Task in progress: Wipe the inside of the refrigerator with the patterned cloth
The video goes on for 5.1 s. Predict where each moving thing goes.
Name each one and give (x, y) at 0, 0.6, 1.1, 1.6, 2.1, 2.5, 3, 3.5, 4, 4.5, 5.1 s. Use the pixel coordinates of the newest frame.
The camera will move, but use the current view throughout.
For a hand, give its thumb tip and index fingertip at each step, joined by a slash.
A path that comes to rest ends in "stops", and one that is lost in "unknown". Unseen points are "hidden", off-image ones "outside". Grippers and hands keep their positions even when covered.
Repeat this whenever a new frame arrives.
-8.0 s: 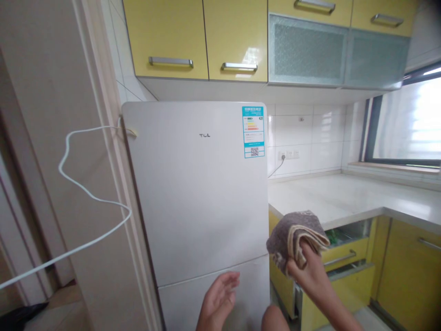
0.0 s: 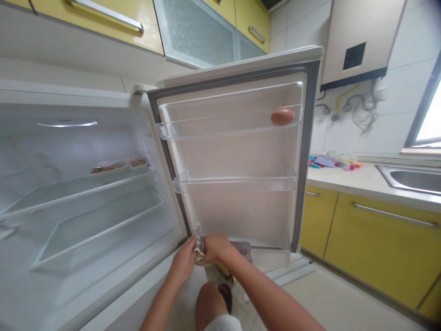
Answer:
brown patterned cloth: hidden (242, 250) (242, 251) (218, 250) (226, 251) (258, 252) (234, 239) (218, 243) (261, 242) (228, 239) (261, 233)
left hand: (192, 250)/(199, 239) (198, 249)/(206, 245) (198, 249)/(206, 245) (188, 247)/(192, 236) (194, 248)/(195, 243) (194, 246)/(196, 246) (197, 245)/(199, 247) stops

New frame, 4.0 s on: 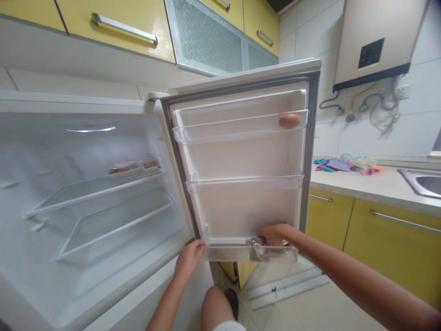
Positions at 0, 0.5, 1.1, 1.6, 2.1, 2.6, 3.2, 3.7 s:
brown patterned cloth: (269, 246) (235, 242) (269, 237) (270, 196) (259, 219) (234, 198) (241, 220) (267, 194)
right hand: (270, 253)/(267, 250) (233, 245)/(227, 242) (260, 240)/(255, 240) (269, 198)/(257, 191) (250, 229)/(249, 229) (227, 197)/(221, 189) (239, 237)/(236, 239) (268, 199)/(258, 189)

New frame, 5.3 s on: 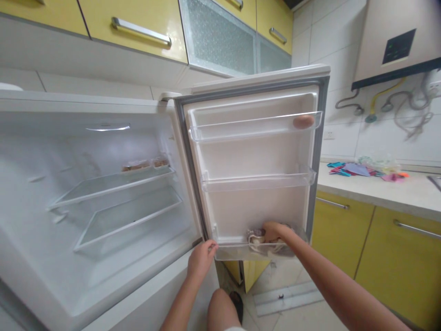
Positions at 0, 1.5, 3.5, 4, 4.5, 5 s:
brown patterned cloth: (270, 241) (315, 252) (272, 242) (220, 228) (211, 185) (273, 184)
left hand: (215, 246)/(217, 248) (214, 248)/(216, 248) (219, 241)/(220, 233) (216, 228)/(220, 222) (228, 192)/(224, 177) (292, 192)/(289, 172)
right hand: (266, 244)/(264, 241) (315, 252)/(323, 252) (271, 237)/(268, 231) (239, 248)/(227, 220) (296, 185)/(293, 172) (316, 185)/(321, 167)

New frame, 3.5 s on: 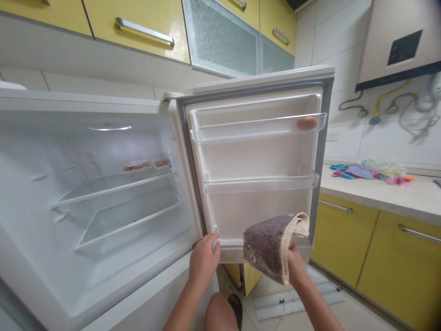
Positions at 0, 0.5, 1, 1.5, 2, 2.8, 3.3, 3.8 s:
brown patterned cloth: (274, 246) (222, 230) (213, 186) (276, 186) (242, 184) (238, 176) (297, 175) (253, 176)
left hand: (220, 243)/(222, 235) (217, 230)/(222, 224) (230, 193)/(226, 178) (296, 195)/(293, 174) (257, 191)/(255, 171) (248, 178)/(244, 178) (306, 178)/(305, 176) (243, 179)/(245, 180)
right hand: (273, 240)/(270, 235) (241, 251)/(229, 223) (299, 187)/(297, 175) (321, 188)/(326, 169) (316, 190)/(307, 175) (314, 192)/(307, 179) (309, 197)/(319, 171) (300, 197)/(304, 173)

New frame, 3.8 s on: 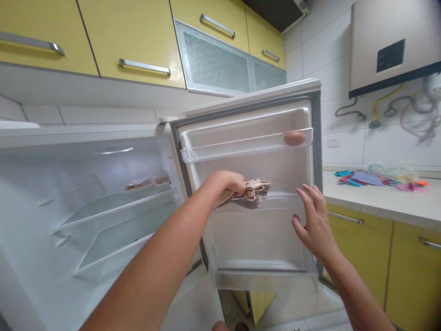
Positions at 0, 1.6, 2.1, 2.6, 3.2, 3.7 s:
brown patterned cloth: (246, 193) hidden hidden (204, 208) (289, 201) (262, 185)
right hand: (296, 214)/(297, 190) (315, 208)/(305, 189) (308, 212)/(305, 190) (309, 213)/(323, 186) (329, 202)/(333, 179) (303, 201)/(297, 190)

